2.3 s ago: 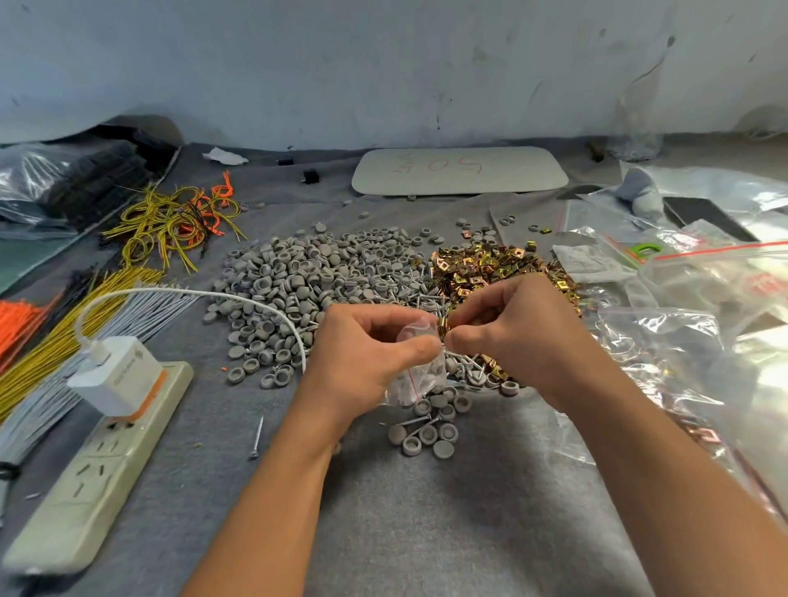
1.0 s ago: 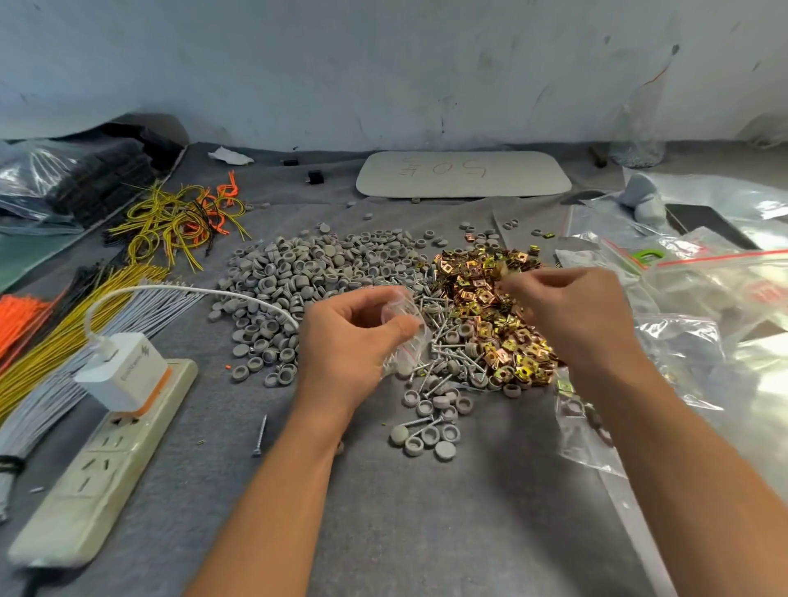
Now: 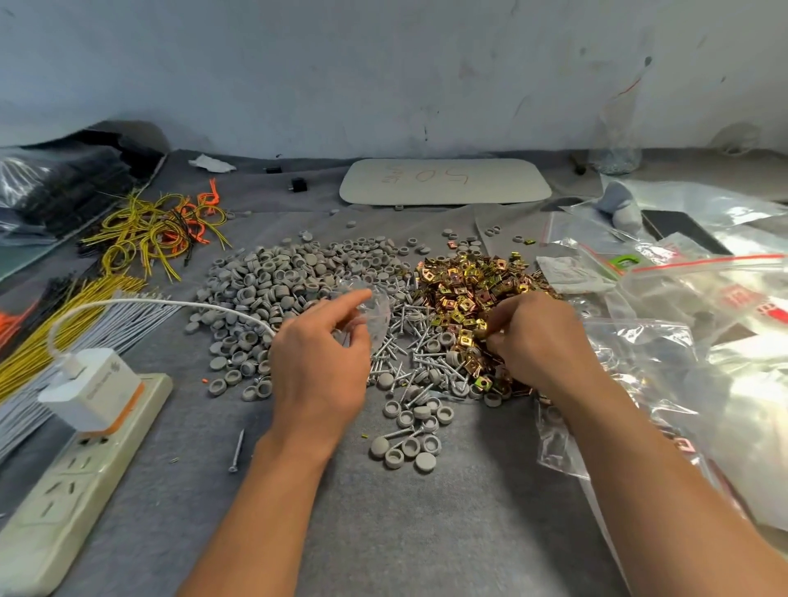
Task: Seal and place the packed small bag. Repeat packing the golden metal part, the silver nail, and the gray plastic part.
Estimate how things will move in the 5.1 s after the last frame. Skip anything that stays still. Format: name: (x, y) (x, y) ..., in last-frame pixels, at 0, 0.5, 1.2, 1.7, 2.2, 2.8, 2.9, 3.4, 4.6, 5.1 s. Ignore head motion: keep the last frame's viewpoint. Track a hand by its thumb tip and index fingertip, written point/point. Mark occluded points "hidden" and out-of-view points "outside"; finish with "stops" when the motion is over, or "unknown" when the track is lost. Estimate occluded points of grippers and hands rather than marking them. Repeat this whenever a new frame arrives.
small clear zip bag: (367, 315) (371, 317) (384, 307) (397, 329) (405, 338) (405, 347) (406, 347) (399, 333) (387, 315) (379, 310)
golden metal clip: hidden hidden (512, 329) (463, 294) (439, 300) (415, 312) hidden hidden hidden hidden
left hand: (362, 321)/(364, 283) (381, 323)/(373, 330) (399, 336)/(395, 328) (407, 316)/(391, 325) (399, 313)/(398, 323) (399, 308)/(403, 336) (399, 309)/(416, 327) (377, 303)/(391, 284) (410, 340)/(374, 285) (388, 340)/(364, 273)
right hand: (493, 337)/(489, 338) (505, 345)/(487, 312) (488, 326)/(483, 280) (461, 283)/(443, 285) (441, 317)/(426, 285) (411, 320)/(412, 327) (412, 330)/(406, 329) (391, 325)/(396, 294) (482, 277)/(464, 253) (496, 315)/(473, 295)

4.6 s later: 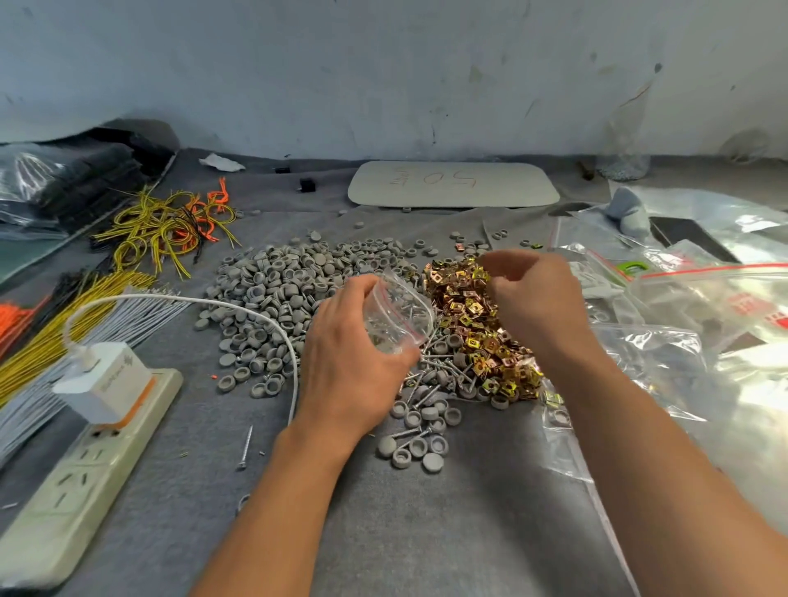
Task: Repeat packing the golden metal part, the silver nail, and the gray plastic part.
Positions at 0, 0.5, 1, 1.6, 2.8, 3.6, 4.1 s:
small clear zip bag: (396, 315) (388, 310) (398, 313) (414, 320) (404, 320) (371, 324) (377, 330)
golden metal clip: hidden hidden (516, 295) (447, 301) (472, 304) (432, 305) (424, 317)
left hand: (418, 341)/(384, 285) (396, 340)/(374, 274) (399, 338)/(385, 274) (413, 345)/(405, 277) (412, 344)/(400, 274) (390, 352)/(406, 320) (415, 315)/(418, 335)
right hand: (491, 280)/(473, 255) (503, 318)/(481, 297) (523, 298)/(511, 295) (450, 308)/(447, 307) (460, 295)/(440, 286) (433, 323)/(428, 302) (422, 333)/(416, 308)

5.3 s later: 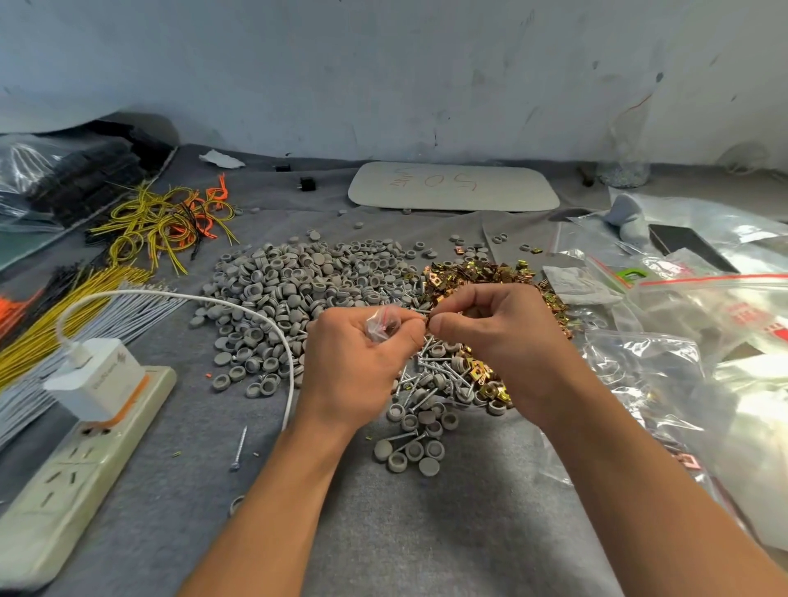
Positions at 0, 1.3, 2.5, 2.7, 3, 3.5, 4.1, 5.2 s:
small clear zip bag: (382, 326) (374, 318) (361, 317) (359, 317) (368, 319) (405, 325) (399, 316) (395, 310)
golden metal clip: (428, 320) (421, 318) (417, 313) (416, 314) (431, 302) hidden hidden (449, 288)
left hand: (421, 319)/(428, 320) (423, 327)/(418, 313) (415, 327)/(411, 308) (416, 329)/(415, 308) (424, 333)/(403, 282) (434, 341)/(423, 297) (427, 327)/(412, 274) (407, 318)/(404, 277)
right hand: (425, 327)/(433, 325) (420, 329)/(410, 312) (423, 310)/(418, 320) (420, 317)/(417, 328) (436, 304)/(430, 314) (427, 312)/(423, 324) (430, 314)/(400, 270) (458, 287)/(444, 287)

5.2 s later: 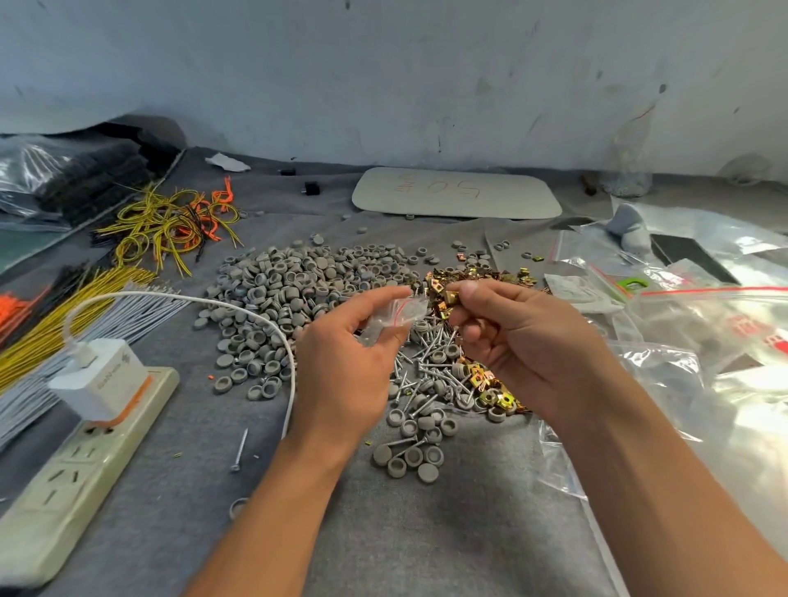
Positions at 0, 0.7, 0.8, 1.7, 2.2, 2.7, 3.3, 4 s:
small clear zip bag: (396, 316) (399, 324) (398, 326) (418, 300) (396, 358) (385, 327) (395, 346) (397, 351)
golden metal clip: (451, 295) (427, 317) (425, 319) hidden hidden hidden hidden hidden
left hand: (409, 324)/(406, 283) (422, 327)/(414, 284) (429, 328)/(421, 287) (424, 344)/(418, 304) (416, 317)/(417, 310) (381, 332)/(388, 286) (391, 344)/(397, 328) (387, 355)/(399, 327)
right hand: (460, 294)/(445, 294) (427, 323)/(421, 310) (427, 326)/(419, 311) (452, 286)/(452, 286) (432, 330)/(422, 323) (499, 356)/(467, 331) (498, 334)/(476, 331) (490, 316)/(476, 317)

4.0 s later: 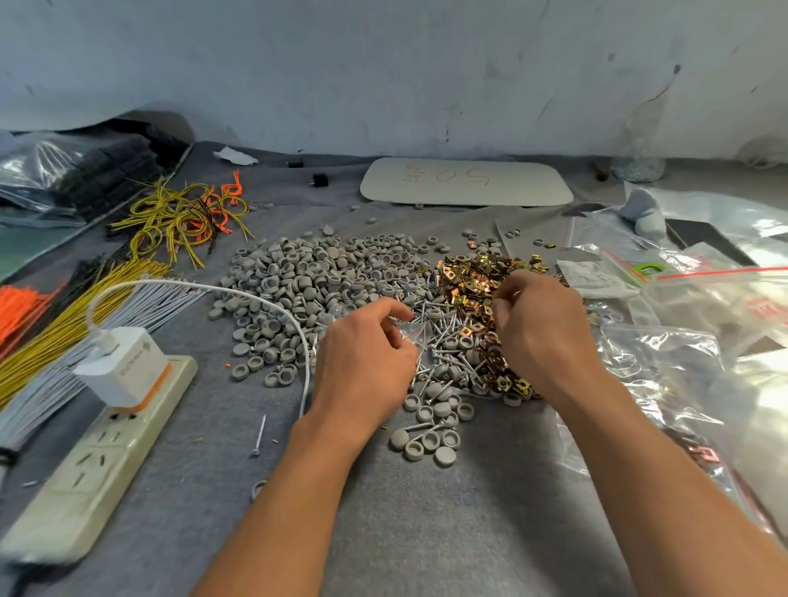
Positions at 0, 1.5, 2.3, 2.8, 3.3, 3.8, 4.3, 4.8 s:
small clear zip bag: (411, 337) (421, 356) (416, 334) (406, 322) (395, 337) (396, 326) (379, 307) (286, 279)
golden metal clip: hidden (437, 324) (438, 332) (447, 279) (405, 319) hidden hidden hidden
left hand: (401, 341)/(413, 313) (433, 332)/(433, 320) (423, 317)/(422, 290) (393, 305)/(380, 254) (386, 308)/(368, 265) (392, 289)/(389, 248) (404, 316)/(384, 280) (319, 291)/(295, 256)
right hand: (505, 301)/(490, 303) (443, 326)/(439, 322) (439, 325)/(434, 333) (452, 279)/(440, 284) (413, 308)/(409, 318) (391, 330)/(383, 292) (386, 317)/(366, 277) (328, 280)/(324, 249)

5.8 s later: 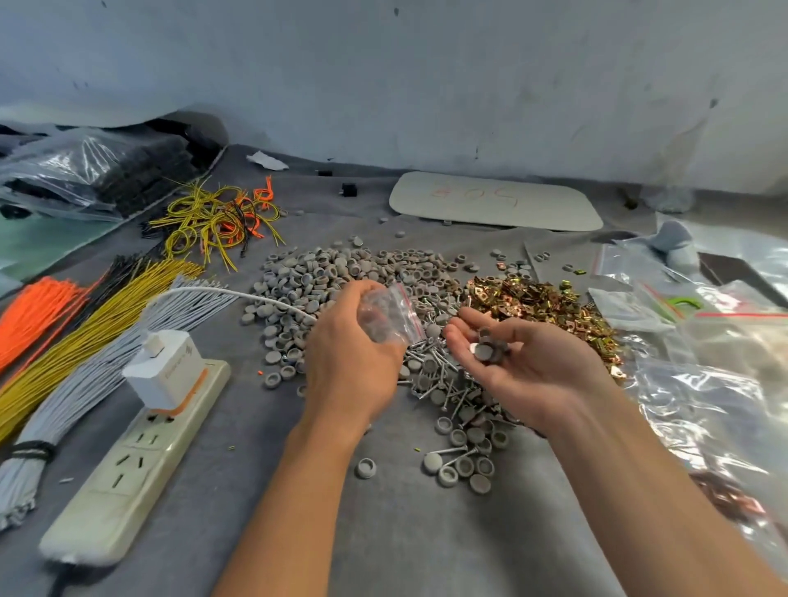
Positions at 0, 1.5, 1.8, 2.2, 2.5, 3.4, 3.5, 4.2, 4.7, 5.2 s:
small clear zip bag: (392, 316) (425, 339) (425, 343) (423, 333) (418, 327) (423, 331) (426, 334) (430, 331) stops
handful of gray plastic caps: (489, 350) (508, 338) (500, 335) (492, 335) (500, 331) (497, 335) (506, 336) (454, 297) hidden hidden
left hand: (393, 330)/(384, 289) (436, 357)/(431, 317) (434, 357)/(429, 319) (457, 346)/(432, 312) (454, 339)/(432, 311) (458, 341)/(431, 314) (457, 345)/(432, 316) (471, 331)/(442, 323) (470, 327)/(442, 317) (478, 333)/(442, 322)
right hand: (476, 337)/(449, 316) (487, 325)/(473, 302) (479, 300)/(473, 299) (460, 292)/(444, 304) (484, 323)/(473, 298) (483, 323)/(473, 297) (484, 309)/(474, 295) (451, 288)/(446, 238) (459, 313)/(435, 232) (475, 292)/(466, 225)

